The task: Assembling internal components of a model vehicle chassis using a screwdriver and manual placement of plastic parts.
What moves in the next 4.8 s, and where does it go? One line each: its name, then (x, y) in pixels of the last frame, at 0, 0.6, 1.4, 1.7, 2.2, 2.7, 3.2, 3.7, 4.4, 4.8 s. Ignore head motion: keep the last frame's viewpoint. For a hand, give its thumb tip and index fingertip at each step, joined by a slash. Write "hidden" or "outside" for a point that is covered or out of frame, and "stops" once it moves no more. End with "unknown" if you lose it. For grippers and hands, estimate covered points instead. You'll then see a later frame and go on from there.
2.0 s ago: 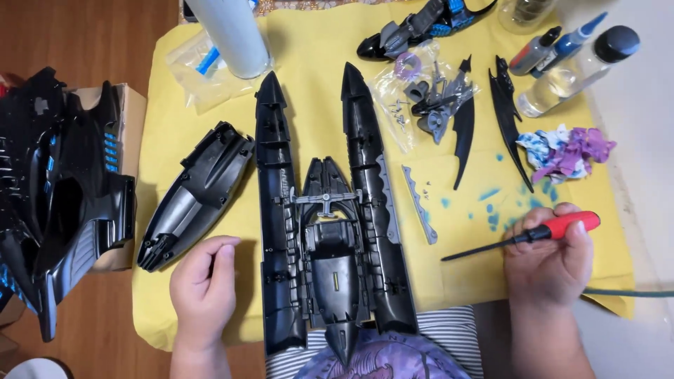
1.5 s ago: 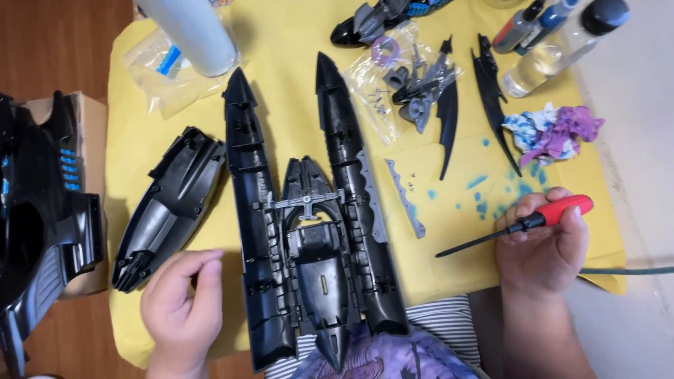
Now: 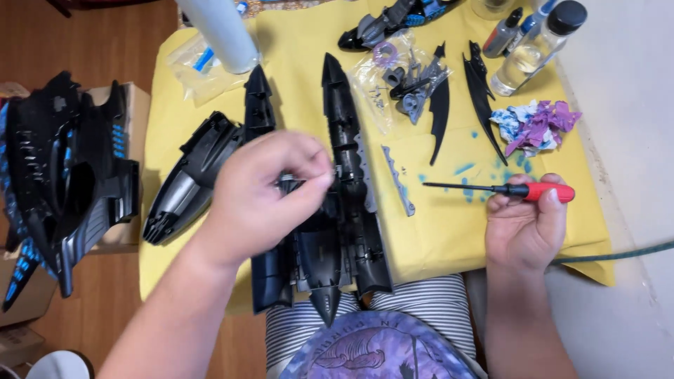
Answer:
red-handled screwdriver: (521, 191) (451, 275) (422, 303) (431, 278) (425, 296) (442, 313) (458, 309) (461, 319) (497, 235) (489, 199)
small metal screw: hidden (278, 261) (273, 248) (281, 248) (280, 245) (287, 258) (293, 271) (307, 265) (352, 225) (354, 191)
left hand: (327, 173)/(309, 183) (259, 264)/(243, 258) (272, 253)/(255, 246) (279, 254)/(262, 245) (279, 251)/(264, 240) (288, 263)/(282, 253) (291, 274)/(292, 269) (301, 265)/(302, 259) (345, 225)/(349, 235) (351, 194)/(355, 192)
right hand: (550, 191)/(549, 183) (491, 295)/(519, 267) (444, 336)/(481, 315) (457, 301)/(483, 275) (447, 321)/(483, 299) (461, 334)/(503, 325) (483, 335)/(525, 309) (480, 346)/(529, 331) (511, 244)/(569, 210) (503, 196)/(568, 167)

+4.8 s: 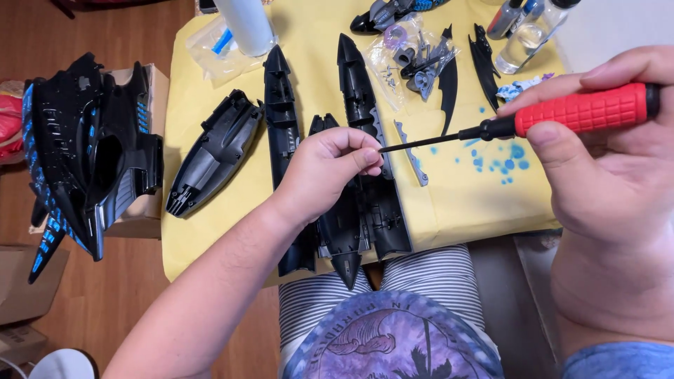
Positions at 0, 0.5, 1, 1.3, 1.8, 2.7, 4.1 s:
red-handled screwdriver: (521, 124) (521, 125) (513, 126) (508, 127) (503, 130) (484, 142) (454, 175)
right hand: (535, 118)/(594, 84) (541, 118)/(597, 89) (525, 118)/(587, 90) (521, 122)/(580, 96) (514, 126)/(570, 99) (485, 153)/(532, 118) (436, 181)/(434, 159)

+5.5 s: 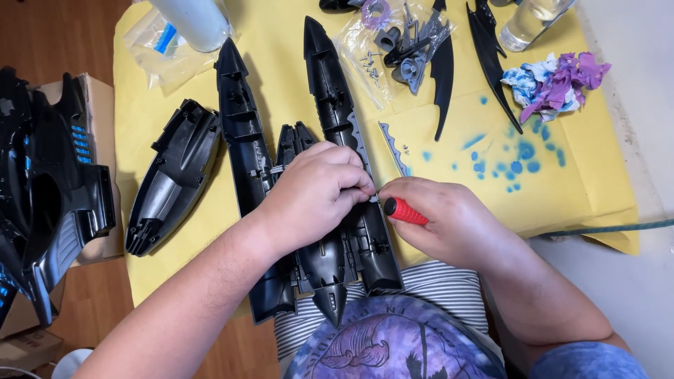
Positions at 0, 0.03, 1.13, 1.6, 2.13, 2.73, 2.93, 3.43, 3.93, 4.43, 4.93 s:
red-handled screwdriver: (403, 212) (403, 211) (402, 213) (415, 210) (567, 174) (563, 109) (556, 110) (579, 117) (590, 120) (584, 119) (583, 117)
small metal screw: hidden hidden hidden hidden (191, 111) (217, 119) hidden hidden hidden hidden hidden
left hand: (368, 193)/(363, 197) (368, 194)/(362, 197) (364, 197)/(362, 196) (357, 190)/(356, 192) (184, 117)/(168, 119) (215, 122)/(206, 116) (212, 121)/(205, 116) (400, 153)/(410, 154) (403, 123)/(406, 136) (352, 40)/(375, 55) (352, 35)/(355, 52)
right hand: (392, 217)/(379, 196) (392, 217)/(379, 196) (391, 223)/(377, 198) (400, 214)/(390, 191) (630, 191)/(628, 140) (618, 91)/(617, 69) (615, 89)/(614, 68) (653, 113)/outside (662, 114)/outside (654, 114)/(673, 88) (654, 111)/(668, 89)

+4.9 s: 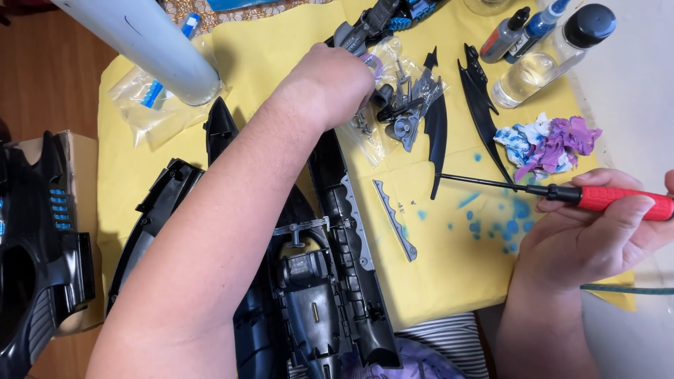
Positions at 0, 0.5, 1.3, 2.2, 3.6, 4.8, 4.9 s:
left hand: (341, 92)/(344, 109) (334, 93)/(342, 109) (343, 91)/(361, 85) (335, 101)/(341, 115) (356, 130)/(362, 132) (348, 118)/(358, 126) (354, 116)/(356, 122)
right hand: (647, 201)/(659, 176) (646, 201)/(656, 176) (636, 198)/(577, 192) (638, 197)/(581, 186) (637, 195)/(589, 188) (633, 194)/(649, 168) (631, 190)/(649, 166)

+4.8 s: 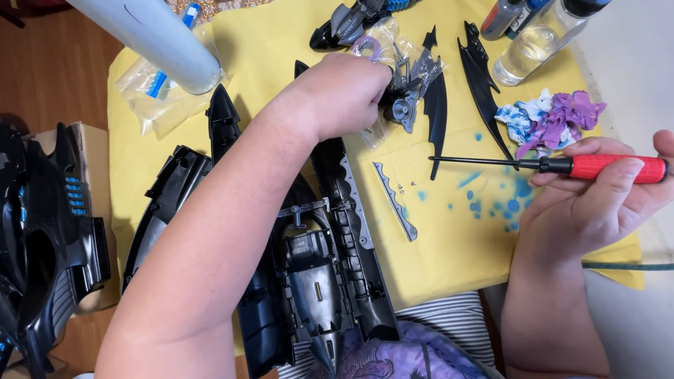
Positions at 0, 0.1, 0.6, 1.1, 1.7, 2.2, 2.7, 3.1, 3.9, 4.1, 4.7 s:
red-handled screwdriver: (567, 165) (565, 165) (547, 159) (543, 155) (535, 151) (535, 151) (534, 149) (532, 139) (533, 145) (530, 151) (505, 269)
small metal screw: hidden hidden hidden (211, 182) (215, 182) (216, 181) (216, 171) (193, 178) (216, 179) (251, 195) (343, 240)
left hand: (349, 101)/(358, 108) (354, 97)/(356, 104) (287, 165)/(290, 151) (208, 175)/(197, 185) (214, 176)/(208, 185) (218, 177)/(207, 185) (209, 177)/(216, 176) (184, 182)/(193, 182) (213, 179)/(212, 186) (233, 198)/(239, 200) (334, 252)/(336, 251)
right hand: (635, 165)/(653, 138) (634, 161)/(652, 136) (609, 149)/(628, 126) (603, 141)/(616, 126) (592, 142)/(551, 138) (589, 143)/(548, 138) (593, 144)/(543, 138) (578, 135)/(550, 125) (591, 139)/(580, 119) (585, 139)/(608, 119) (574, 303)/(625, 253)

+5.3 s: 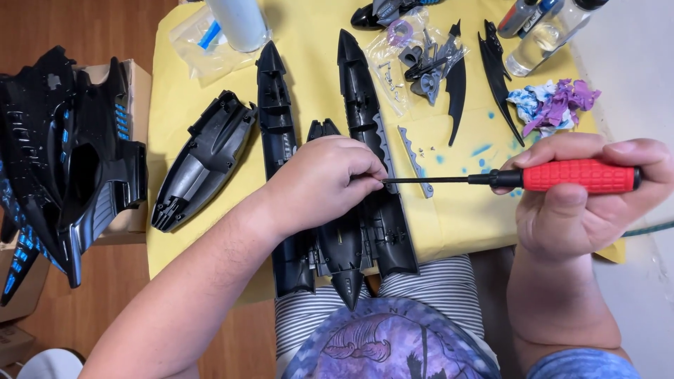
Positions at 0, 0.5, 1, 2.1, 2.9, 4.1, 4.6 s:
red-handled screwdriver: (521, 178) (469, 148) (423, 143) (415, 148) (419, 144) (415, 147) (419, 139)
left hand: (379, 183)/(382, 183) (387, 177)/(389, 183) (363, 176)/(389, 186) (366, 178)/(391, 186) (388, 198)/(380, 186) stops
right hand: (572, 186)/(613, 159) (438, 164)/(444, 136) (405, 153)/(412, 111) (401, 163)/(403, 122) (398, 161)/(403, 113) (407, 160)/(389, 117) (396, 154)/(408, 101)

